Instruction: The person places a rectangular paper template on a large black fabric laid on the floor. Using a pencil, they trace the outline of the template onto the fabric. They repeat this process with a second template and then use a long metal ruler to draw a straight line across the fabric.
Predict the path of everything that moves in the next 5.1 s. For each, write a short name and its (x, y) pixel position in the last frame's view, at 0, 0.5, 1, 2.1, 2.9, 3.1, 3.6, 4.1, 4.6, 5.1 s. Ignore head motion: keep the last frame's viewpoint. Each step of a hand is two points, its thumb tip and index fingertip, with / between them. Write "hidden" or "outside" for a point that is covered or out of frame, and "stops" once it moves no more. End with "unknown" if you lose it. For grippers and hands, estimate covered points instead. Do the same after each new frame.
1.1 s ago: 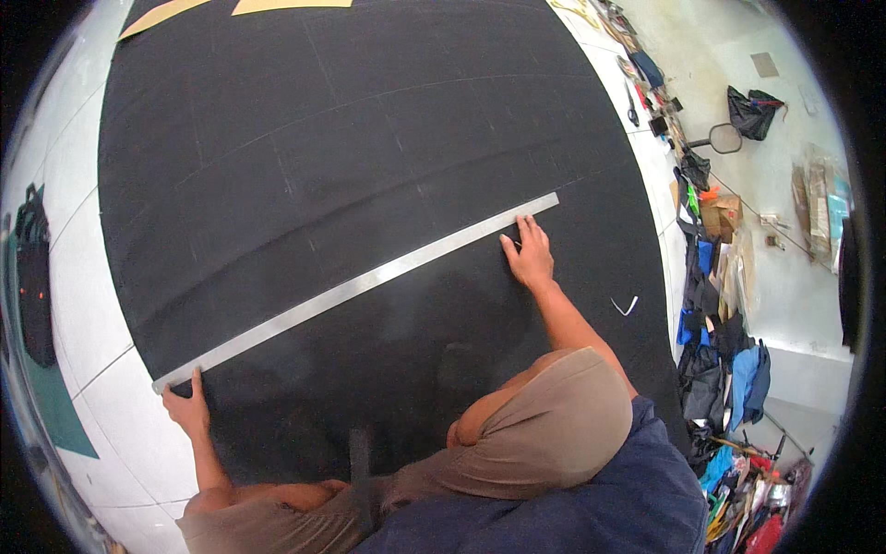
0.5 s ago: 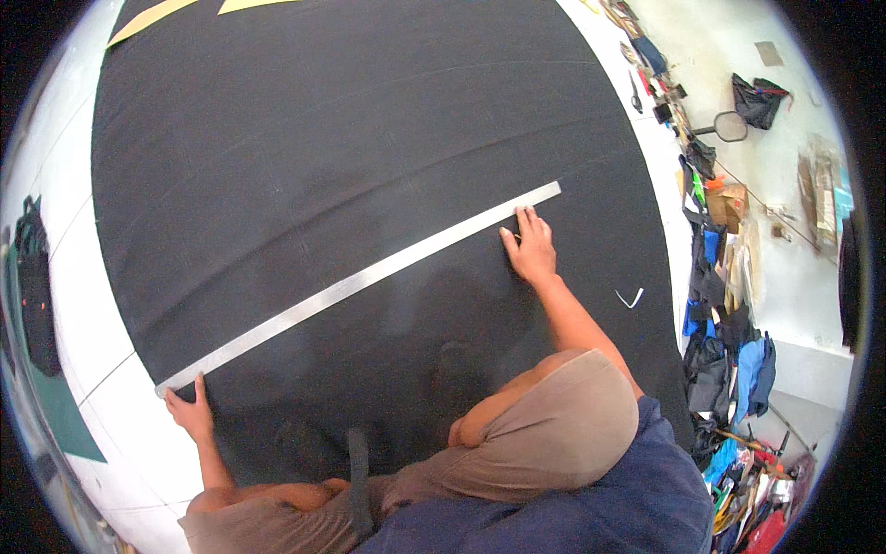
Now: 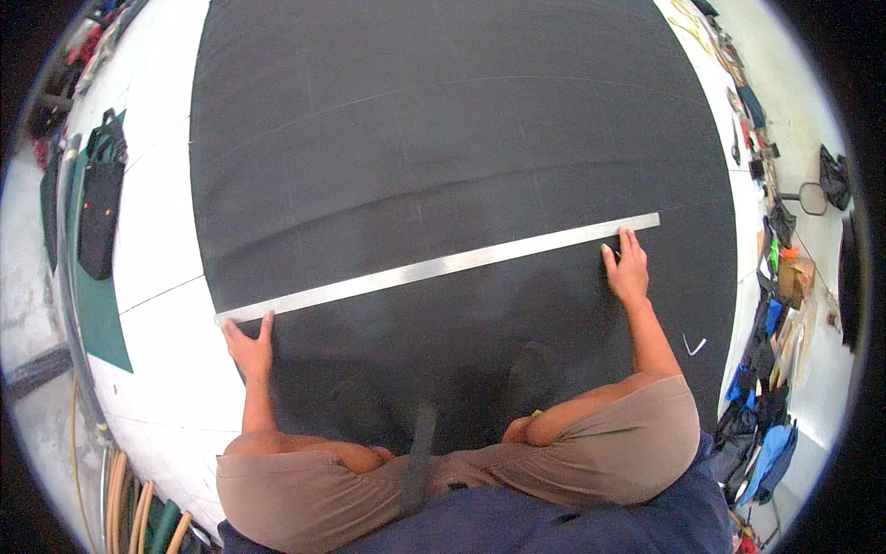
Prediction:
long metal ruler: (439, 266) (429, 269) (429, 269) (437, 268) (416, 278) (402, 275) (403, 276) (443, 272) stops
pencil: hidden hidden hidden (617, 251) (250, 300) (243, 300) (270, 300) (552, 236) (655, 218) (634, 235)
left hand: (268, 317)/(228, 321) (275, 315)/(231, 319) (276, 314)/(232, 318) (274, 316)/(233, 317) (292, 320)/(238, 318) (290, 315)/(240, 312) (290, 315)/(235, 315) (282, 317)/(228, 321) (272, 318)/(222, 321) (274, 317)/(224, 320)
right hand: (605, 248)/(622, 228) (610, 247)/(626, 228) (613, 246)/(627, 227) (606, 251)/(623, 224) (247, 306)/(247, 299) (238, 308)/(239, 303) (265, 302)/(267, 298) (540, 231)/(536, 234) (650, 212)/(645, 214) (481, 263)/(482, 255)

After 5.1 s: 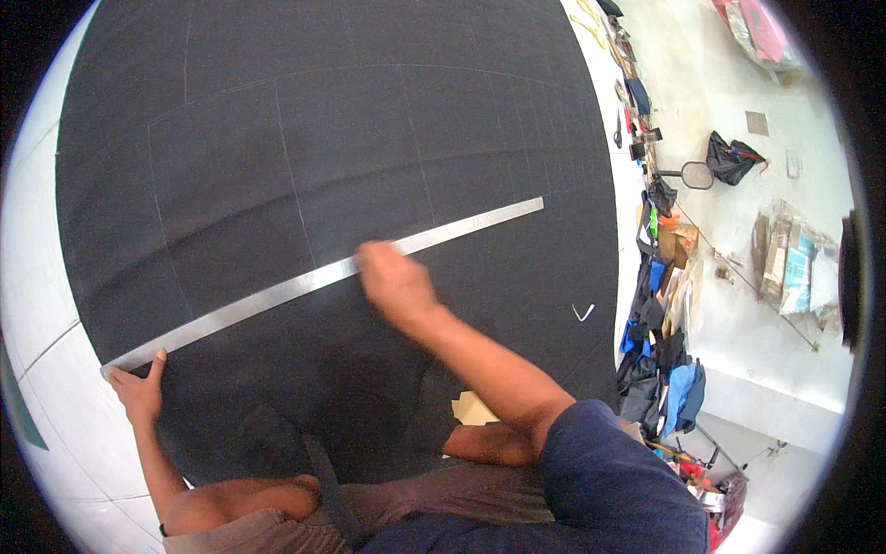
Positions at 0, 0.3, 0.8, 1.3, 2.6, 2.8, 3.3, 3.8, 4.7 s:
long metal ruler: (327, 276) (327, 269) (325, 259) (370, 261) (503, 220) (508, 219) (499, 224) (514, 212) (519, 209)
pencil: (519, 220) (505, 234) (474, 266) (463, 238) (591, 256) (566, 254) (551, 216) (567, 212) (575, 205)
left hand: (158, 355)/(109, 368) (158, 350)/(108, 363) (153, 347)/(106, 358) (150, 369)/(118, 366) (471, 254)/(454, 235) (472, 264)/(467, 252) (421, 288)/(425, 254) (466, 247)/(475, 219) (444, 241)/(444, 221)
right hand: (368, 264)/(367, 255) (190, 344)/(184, 331) (463, 267)/(467, 255) (448, 263)/(452, 240) (581, 254)/(576, 262) (560, 252)/(554, 256) (539, 216)/(542, 208) (562, 199)/(565, 195) (563, 198)/(567, 196)

